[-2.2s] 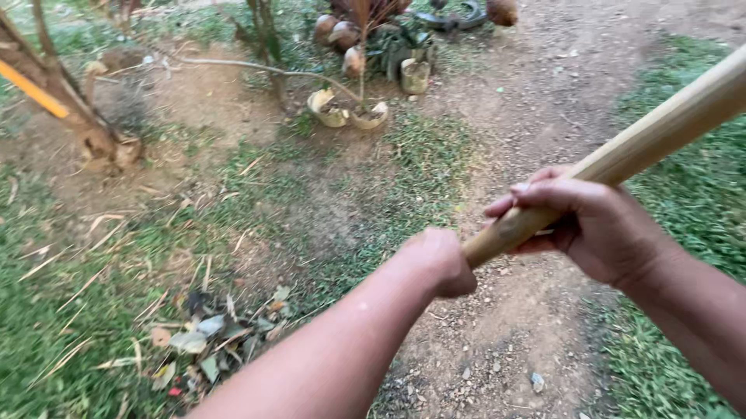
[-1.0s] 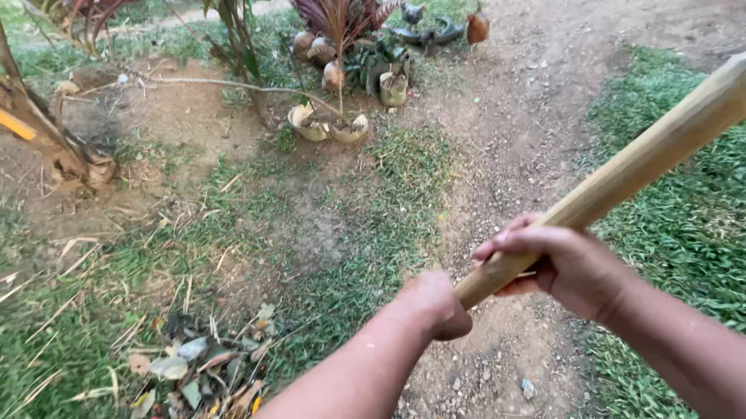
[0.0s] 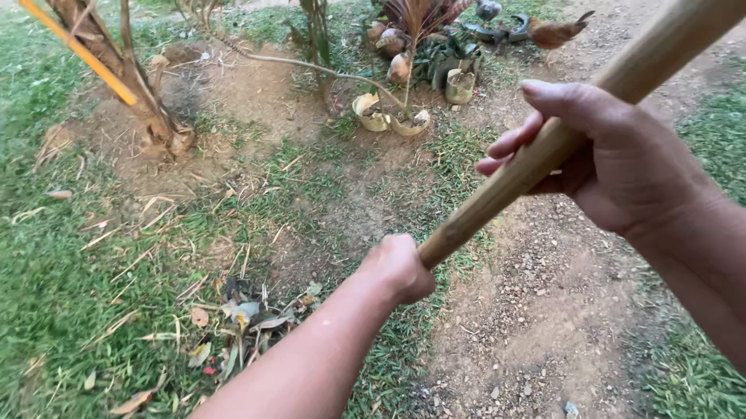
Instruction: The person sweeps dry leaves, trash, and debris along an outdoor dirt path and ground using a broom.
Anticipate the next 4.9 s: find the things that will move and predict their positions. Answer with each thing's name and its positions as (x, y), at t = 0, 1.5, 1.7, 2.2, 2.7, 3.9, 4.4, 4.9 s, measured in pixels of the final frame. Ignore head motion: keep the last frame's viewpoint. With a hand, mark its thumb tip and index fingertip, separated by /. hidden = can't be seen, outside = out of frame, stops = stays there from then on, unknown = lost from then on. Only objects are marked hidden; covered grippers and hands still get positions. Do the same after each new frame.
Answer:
wooden-handled broom: (466, 221) (209, 381) (230, 343) (215, 353) (224, 242) (338, 189) (342, 249) (332, 205)
pile of dry leaves and debris: (242, 332) outside outside hidden hidden hidden hidden hidden
left hand: (415, 284)/(407, 268) (215, 417)/(223, 398) (212, 408)/(210, 389) (225, 397)/(234, 376) (224, 313)/(225, 293) (321, 244)/(320, 233) (325, 292)/(325, 280) (341, 236)/(343, 230)
right hand: (524, 108)/(517, 138) (177, 351)/(183, 352) (231, 258)/(232, 267) (160, 330)/(172, 322) (179, 133)/(206, 161) (359, 110)/(355, 120) (346, 193)/(346, 193) (331, 182)/(332, 184)

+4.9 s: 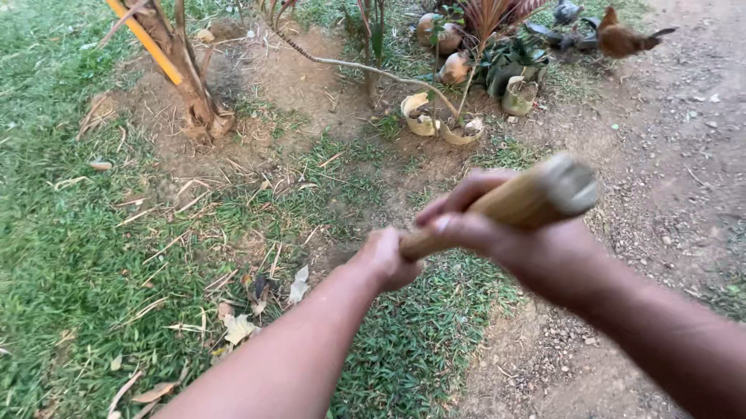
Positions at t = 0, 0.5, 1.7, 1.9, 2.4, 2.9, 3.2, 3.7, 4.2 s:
wooden-handled broom: (420, 242) (434, 239) (304, 203) (308, 217) (255, 225) (276, 231) (302, 269) (337, 345) outside
left hand: (416, 269)/(414, 258) (403, 284)/(385, 269) (313, 231)/(319, 223) (295, 267)/(294, 259) (265, 257)/(268, 246) (261, 290)/(253, 282) (297, 308)/(299, 296) (315, 396)/(303, 376) outside
right hand: (444, 234)/(443, 235) (486, 165)/(494, 172) (303, 177)/(307, 175) (311, 150)/(315, 156) (244, 197)/(246, 197) (297, 148)/(292, 162) (302, 237)/(303, 237) (368, 282)/(375, 285) outside

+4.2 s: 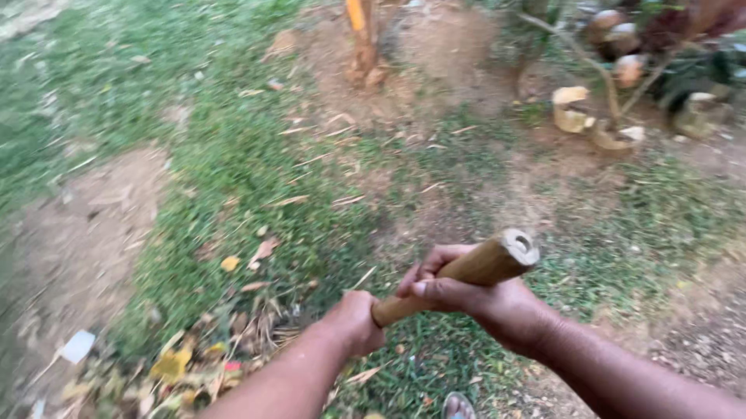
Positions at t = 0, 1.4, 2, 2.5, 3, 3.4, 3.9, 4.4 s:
wooden-handled broom: (396, 308) (356, 362) outside outside outside outside outside outside
pile of dry leaves and debris: (198, 367) (196, 392) stops
left hand: (381, 328)/(383, 320) (347, 385)/(356, 359) outside outside outside outside outside outside
right hand: (418, 289)/(415, 286) (390, 337)/(375, 339) outside outside outside outside outside outside

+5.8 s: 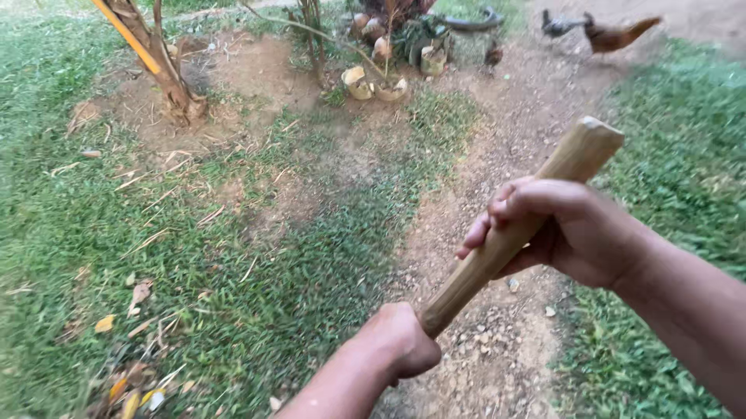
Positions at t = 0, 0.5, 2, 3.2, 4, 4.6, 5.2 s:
wooden-handled broom: (457, 291) (396, 254) (275, 64) (232, 83) (251, 45) outside outside
left hand: (424, 350)/(410, 345) (383, 297)/(387, 288) (279, 111)/(278, 114) (228, 127)/(230, 133) (259, 78)/(268, 78) (277, 15)/(282, 17) outside/(269, 1)
right hand: (506, 208)/(498, 217) (426, 188)/(422, 193) outside/(271, 2) (225, 33)/(228, 39) (238, 2)/(239, 6) outside outside

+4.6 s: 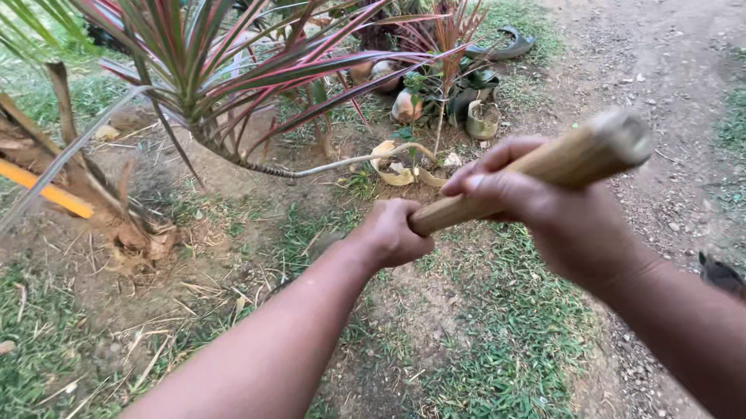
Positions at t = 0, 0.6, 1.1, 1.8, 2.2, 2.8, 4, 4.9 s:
wooden-handled broom: (441, 214) (422, 158) (367, 203) (366, 170) (343, 127) (289, 109) (214, 220) (375, 195)
left hand: (422, 248)/(420, 236) (390, 208)/(387, 202) (338, 246)/(337, 245) (342, 211)/(343, 210) (335, 165)/(335, 163) (277, 166)/(282, 161) (215, 269)/(218, 265) (356, 235)/(353, 227)
right hand: (475, 193)/(471, 197) (446, 109)/(446, 114) (392, 146)/(392, 150) (378, 123)/(377, 126) (349, 90)/(348, 90) (285, 55)/(290, 56) (221, 157)/(220, 165) (392, 156)/(398, 150)

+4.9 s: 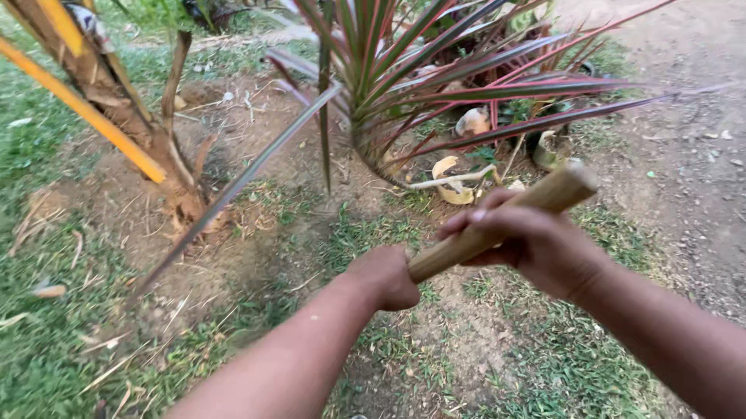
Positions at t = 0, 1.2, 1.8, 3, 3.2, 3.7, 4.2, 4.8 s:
wooden-handled broom: (438, 257) outside outside outside outside outside outside outside
left hand: (407, 291)/(402, 279) outside/(183, 415) outside outside outside outside outside outside
right hand: (474, 228)/(481, 224) outside outside outside outside outside outside outside

